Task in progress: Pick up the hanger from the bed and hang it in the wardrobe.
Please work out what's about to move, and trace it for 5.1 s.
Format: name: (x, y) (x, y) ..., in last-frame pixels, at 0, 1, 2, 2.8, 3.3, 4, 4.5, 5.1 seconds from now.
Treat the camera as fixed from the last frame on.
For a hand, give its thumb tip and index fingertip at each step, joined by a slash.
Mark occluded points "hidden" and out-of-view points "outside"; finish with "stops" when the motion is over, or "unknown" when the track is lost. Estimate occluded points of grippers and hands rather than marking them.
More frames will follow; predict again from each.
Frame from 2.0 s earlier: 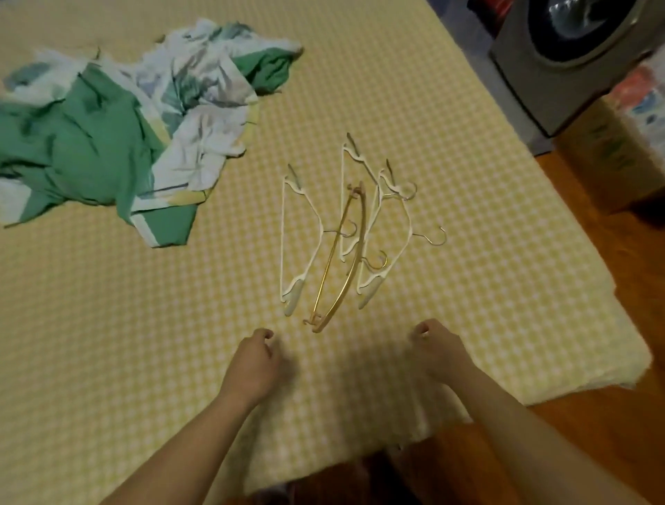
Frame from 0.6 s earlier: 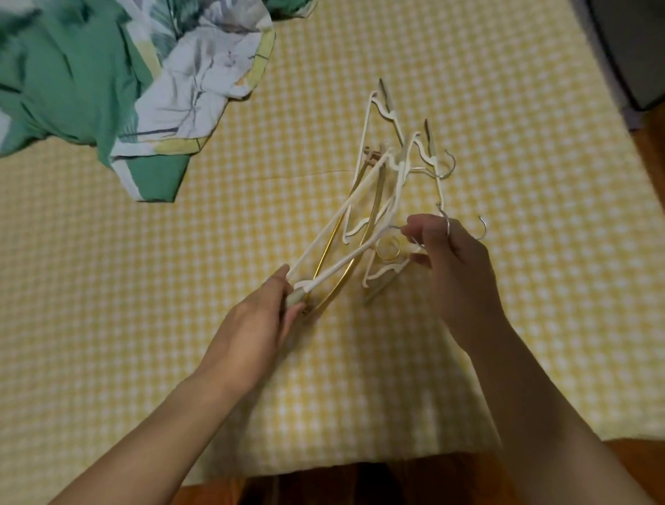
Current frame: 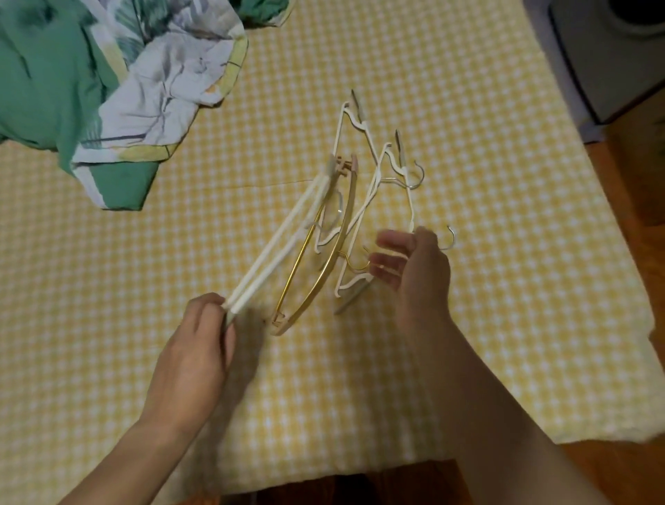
white plastic hanger: (283, 239) (319, 355) hidden hidden hidden hidden hidden hidden
white plastic hanger: (387, 213) outside hidden hidden hidden hidden hidden hidden
left hand: (231, 326)/(228, 320) (158, 441)/(150, 461) unknown
right hand: (409, 238)/(376, 244) outside unknown

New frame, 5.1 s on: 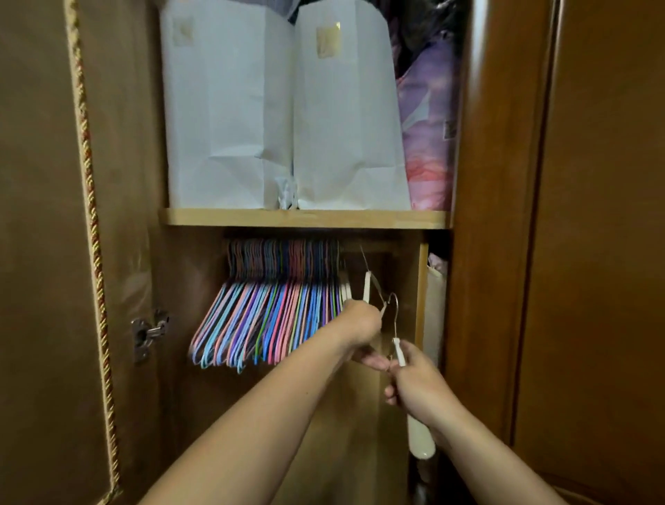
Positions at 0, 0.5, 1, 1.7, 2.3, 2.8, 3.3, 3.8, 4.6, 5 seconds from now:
white plastic hanger: (369, 292) (356, 283) (354, 298) (354, 304) (354, 304) (354, 304) (354, 304) (354, 304) hidden hidden
white plastic hanger: (402, 364) (402, 362) (398, 376) (337, 463) (369, 453) (384, 351) (365, 272) (357, 291) hidden hidden
left hand: (366, 317)/(355, 311) (374, 294)/(369, 298) (359, 312)/(356, 320) (315, 387)/(323, 408) (284, 452)/(292, 470) (312, 356)/(320, 363) (261, 313)/(265, 318) (264, 330)/(270, 330) unknown
right hand: (388, 360)/(397, 332) (391, 362)/(396, 338) (386, 384)/(392, 360) (358, 477)/(354, 485) (441, 459)/(429, 466) (411, 359)/(403, 335) (377, 288)/(375, 277) (353, 305)/(363, 281) unknown

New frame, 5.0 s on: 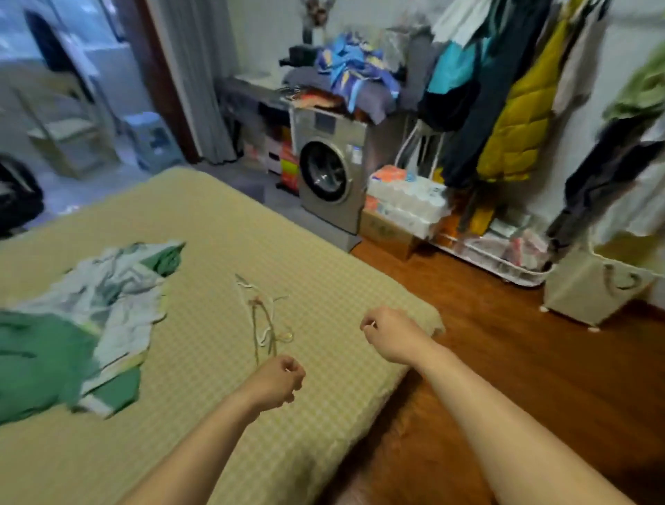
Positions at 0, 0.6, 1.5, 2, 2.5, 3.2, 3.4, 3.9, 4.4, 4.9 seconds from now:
white plastic hanger: (259, 310) (259, 310) (259, 305) (297, 332) (397, 348) outside outside outside hidden hidden
gold metal hanger: (263, 331) (263, 331) (199, 371) (215, 348) (319, 298) (658, 423) (646, 455) outside outside hidden
left hand: (300, 371)/(303, 380) (266, 399)/(270, 408) (221, 428)/(222, 429) (240, 393)/(243, 406) (338, 333)/(341, 331) (662, 503)/(658, 487) outside outside outside unknown
right hand: (367, 326)/(360, 331) (323, 348)/(324, 356) (269, 321)/(275, 325) (316, 335)/(320, 346) (410, 386)/(412, 392) outside outside outside unknown

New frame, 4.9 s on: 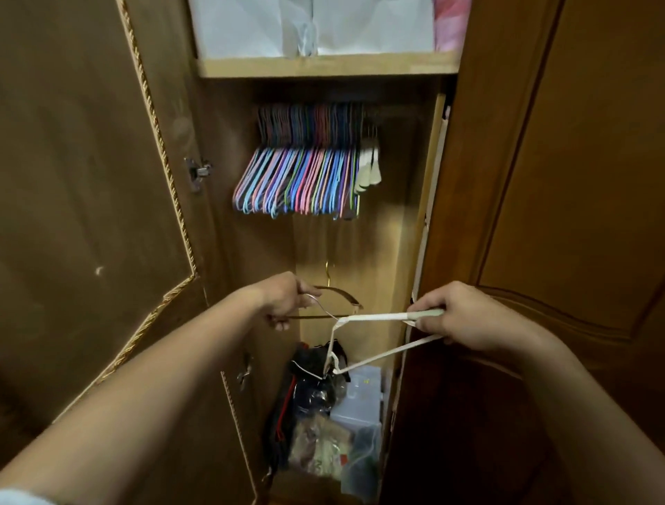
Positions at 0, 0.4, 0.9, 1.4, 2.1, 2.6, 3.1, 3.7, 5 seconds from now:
white plastic hanger: (369, 335) (339, 313) (363, 174) (376, 127) (377, 150) (371, 153) stops
gold metal hanger: (324, 302) (304, 289) (284, 266) (277, 247) (278, 256) (304, 265) (359, 256) (382, 138) (397, 128)
left hand: (314, 300)/(320, 294) (292, 294)/(305, 287) (273, 254)/(286, 262) (270, 237)/(280, 245) (265, 248)/(284, 247) (311, 282)/(312, 278) (336, 303)/(349, 296) (281, 196)/(286, 198) (264, 201)/(269, 201)
right hand: (414, 322)/(406, 324) (383, 311)/(381, 314) (387, 189)/(396, 170) (393, 138)/(396, 132) (384, 160)/(398, 145) (298, 268)/(299, 285) (368, 276)/(374, 282) (395, 146)/(401, 143) (402, 148)/(402, 146)

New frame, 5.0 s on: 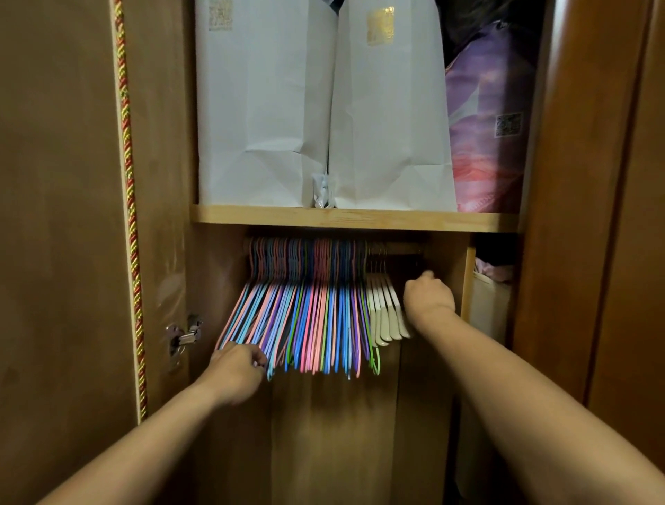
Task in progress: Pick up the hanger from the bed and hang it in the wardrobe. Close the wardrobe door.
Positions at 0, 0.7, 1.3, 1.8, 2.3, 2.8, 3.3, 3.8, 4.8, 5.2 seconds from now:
gold metal hanger: (421, 275) (437, 299) stops
wooden wardrobe door: (73, 260) (73, 260) (73, 260) (73, 260) (73, 260) (73, 260) (73, 260) (73, 260) outside hidden
bunch of colorful hangers: (301, 318) (301, 318) (295, 315) (307, 315) (310, 314) (315, 315) stops
left hand: (261, 363)/(266, 362) (288, 358)/(291, 356) (287, 360)/(293, 353) (301, 357)/(295, 328) (342, 356)/(321, 313) (315, 312)/(299, 295) (294, 351)/(287, 309) (287, 402)/(275, 370) unknown
right hand: (423, 294)/(419, 289) (389, 323)/(390, 302) (340, 321)/(355, 295) (378, 324)/(377, 297) (387, 333)/(383, 304) (377, 329)/(380, 308) (381, 359)/(383, 326) (392, 382)/(389, 349) outside outside

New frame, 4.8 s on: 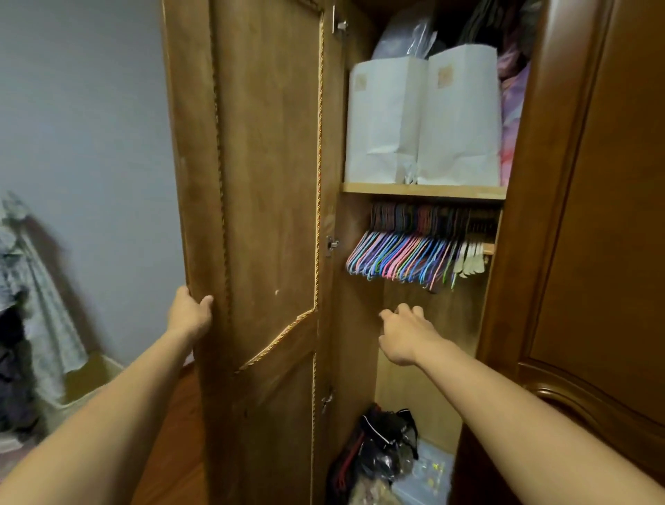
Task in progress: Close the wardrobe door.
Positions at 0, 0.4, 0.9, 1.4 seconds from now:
wooden wardrobe door: (255, 239) (317, 263) (407, 222) (401, 242)
left hand: (214, 292)/(203, 294) (321, 325)/(307, 327) (462, 280)/(460, 235) (483, 288)/(476, 229)
right hand: (387, 335)/(385, 312) (470, 352)/(468, 328) (548, 301)/(546, 266) (557, 295)/(558, 249)

